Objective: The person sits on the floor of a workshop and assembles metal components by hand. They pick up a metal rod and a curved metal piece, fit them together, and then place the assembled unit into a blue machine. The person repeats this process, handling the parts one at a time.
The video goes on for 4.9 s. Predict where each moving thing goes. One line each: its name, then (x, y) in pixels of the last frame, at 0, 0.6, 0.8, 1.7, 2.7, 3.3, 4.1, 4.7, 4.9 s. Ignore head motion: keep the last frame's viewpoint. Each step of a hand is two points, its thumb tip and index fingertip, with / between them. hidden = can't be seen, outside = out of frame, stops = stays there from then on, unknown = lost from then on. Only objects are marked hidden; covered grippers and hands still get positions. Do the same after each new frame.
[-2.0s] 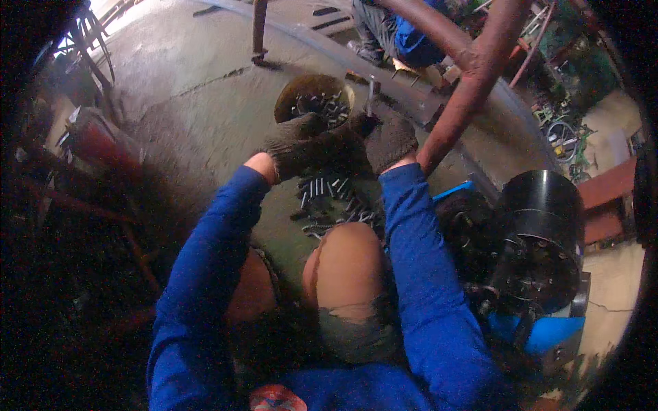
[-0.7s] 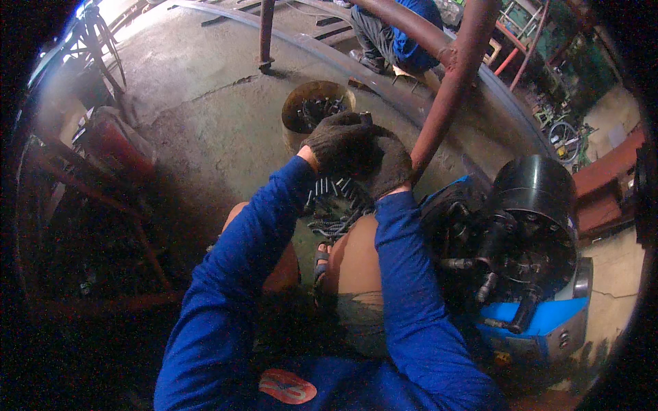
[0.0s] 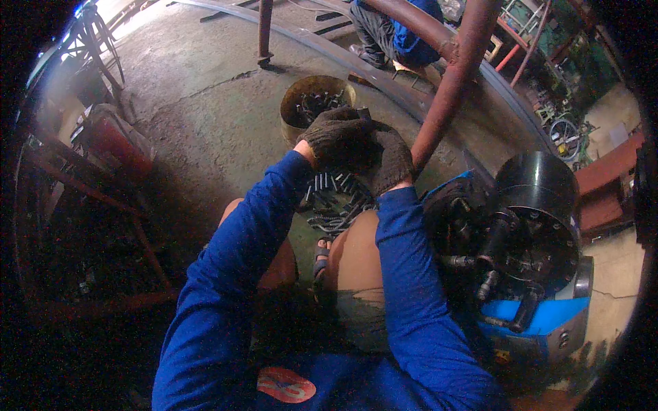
short metal sleeve: (364, 114) (366, 114) (363, 114) hidden (372, 122) (374, 119) (377, 114) (329, 110) (332, 91)
left hand: (362, 148)/(370, 130) (368, 147)/(375, 128) (365, 148)/(373, 128) (361, 142)/(369, 128) (365, 140)/(366, 128) (365, 139)/(369, 128) (373, 130)/(373, 111) (324, 130)/(329, 107) (330, 123)/(333, 100)
right hand: (369, 133)/(359, 124) (369, 132)/(360, 124) (370, 133)/(359, 124) (379, 130)/(368, 123) (381, 131)/(382, 117) (371, 125)/(376, 115) (389, 123)/(374, 117) (342, 132)/(337, 120) (378, 129)/(375, 120)

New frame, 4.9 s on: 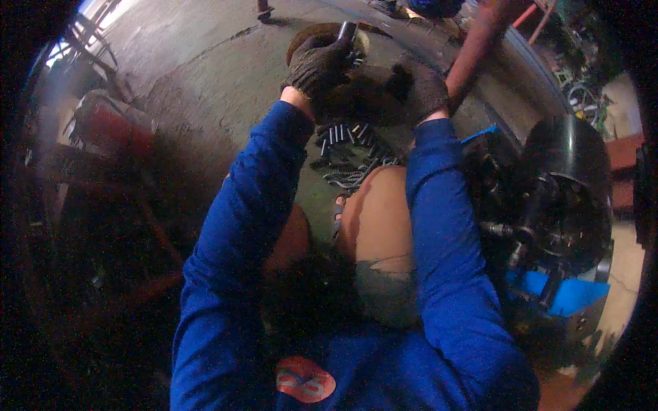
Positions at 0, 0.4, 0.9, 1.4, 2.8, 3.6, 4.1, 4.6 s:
short metal sleeve: (347, 34) (308, 38) (262, 46) (267, 45) hidden hidden (357, 36) (341, 34)
left hand: (346, 68)/(348, 44) (323, 49)/(320, 31) (262, 47)/(264, 53) (265, 48)/(267, 53) (287, 55)/(288, 50) (334, 61)/(325, 39) (370, 83)/(376, 77) (301, 47)/(310, 45)
right hand: (398, 74)/(394, 66) (358, 100)/(355, 93) (344, 143)/(345, 137) (347, 148)/(350, 142) (335, 75)/(337, 70) (324, 46)/(339, 42) (375, 27)/(370, 29) (361, 23)/(352, 19)

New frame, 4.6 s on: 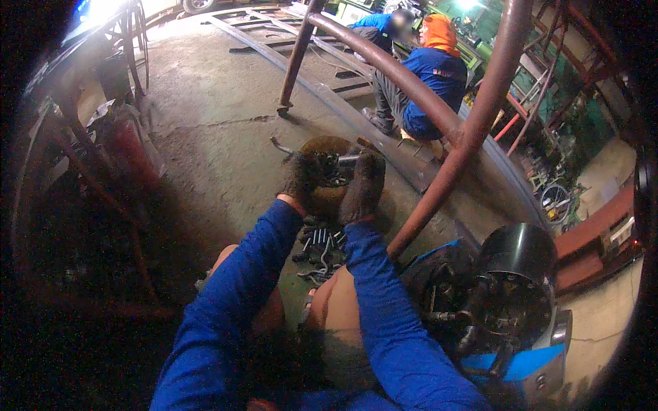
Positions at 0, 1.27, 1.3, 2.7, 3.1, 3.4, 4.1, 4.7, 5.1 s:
short metal sleeve: (349, 159) (382, 151) (381, 152) hidden (379, 167) hidden hidden (332, 183) (322, 170)
bent metal rod: (288, 152) (292, 151) (292, 151) (313, 157) (289, 150) (298, 151) (288, 148) (293, 165) (282, 160)
left hand: (314, 158)/(321, 158) (308, 161)/(312, 158) (306, 161)/(310, 157) (329, 165)/(334, 167) (304, 154)/(311, 155) (321, 165)/(322, 163) (309, 159)/(311, 159) (321, 173)/(319, 168) (311, 182)/(310, 170)
right hand: (366, 154)/(360, 147) (366, 162)/(374, 151) (368, 161)/(378, 149) (328, 186)/(328, 175) (361, 168)/(366, 157) (337, 177)/(343, 163) (348, 173)/(358, 153) (337, 178)/(341, 165) (330, 172)/(331, 160)

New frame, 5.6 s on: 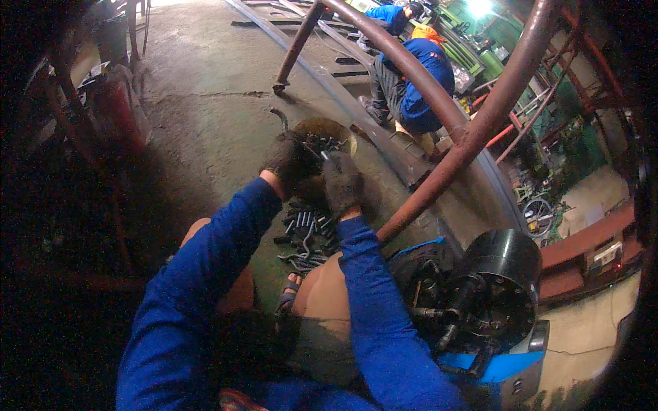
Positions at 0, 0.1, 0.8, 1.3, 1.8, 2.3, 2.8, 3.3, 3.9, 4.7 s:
short metal sleeve: (326, 156) (329, 156) (345, 154) (357, 152) (360, 156) (344, 166) (343, 166) (339, 164) stops
bent metal rod: (291, 135) (282, 129) (294, 130) (300, 129) (296, 123) (306, 123) stops
left hand: (318, 153)/(323, 148) (305, 139)/(309, 144) (305, 134)/(311, 134) (314, 137)/(319, 131) (314, 144)/(322, 132) (322, 141)/(331, 125) (316, 125)/(325, 121) (316, 125)/(323, 120) (315, 125)/(323, 120) (312, 121)/(320, 117)
right hand: (329, 160)/(333, 150) (337, 149)/(339, 135) (354, 161)/(353, 155) (356, 155)/(344, 151) (364, 163)/(359, 157) (357, 169)/(350, 153) (356, 168)/(350, 157) (355, 166)/(345, 156) (364, 162)/(348, 156) (343, 170)/(343, 157)

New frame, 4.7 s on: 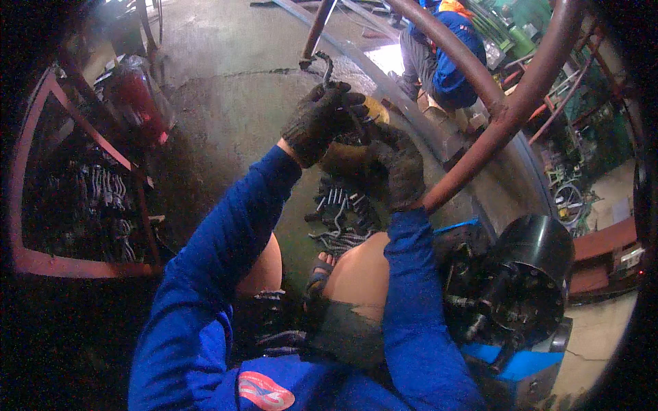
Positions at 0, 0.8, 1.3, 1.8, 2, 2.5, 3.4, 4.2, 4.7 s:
left hand: (341, 90)/(350, 87) (331, 89)/(344, 82) (329, 86)/(337, 79) (334, 86)/(346, 80) (340, 90)/(350, 83) (340, 89)/(352, 83) (347, 90)/(360, 89) (350, 95)/(363, 92) (352, 99)/(363, 91)
right hand: (376, 144)/(377, 129) (374, 144)/(376, 132) (372, 144)/(377, 132) (378, 140)/(379, 130) (371, 152)/(375, 133) (371, 158)/(374, 134) (374, 160)/(376, 137) (379, 157)/(373, 135) (383, 142)/(372, 139)

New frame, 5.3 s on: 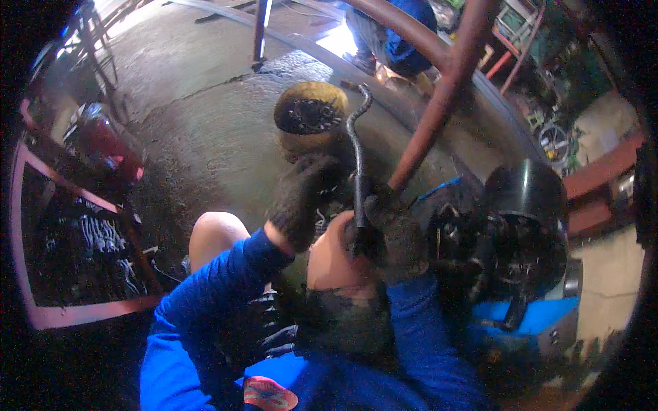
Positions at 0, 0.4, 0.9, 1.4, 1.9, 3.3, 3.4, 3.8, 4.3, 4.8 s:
short metal sleeve: (361, 200) (399, 246) (418, 270) (449, 309) hidden hidden hidden hidden hidden hidden
bent metal rod: (354, 134) (414, 188) (444, 223) (491, 276) (502, 265) hidden hidden hidden hidden hidden
left hand: (335, 179)/(343, 166) (383, 264)/(390, 267) (406, 292)/(412, 279) (436, 335)/(448, 318) (477, 311)/(488, 294) (495, 260)/(494, 245) (497, 259)/(497, 246) (471, 305)/(473, 297) (239, 126)/(233, 115) (312, 171)/(305, 165)
right hand: (367, 202)/(357, 190) (401, 262)/(399, 239) (415, 292)/(412, 269) (499, 326)/(489, 317) (502, 333)/(493, 332) (503, 347)/(503, 340) (520, 354)/(525, 348) (527, 343)/(534, 337) (532, 341)/(546, 334) (540, 345)/(554, 338)

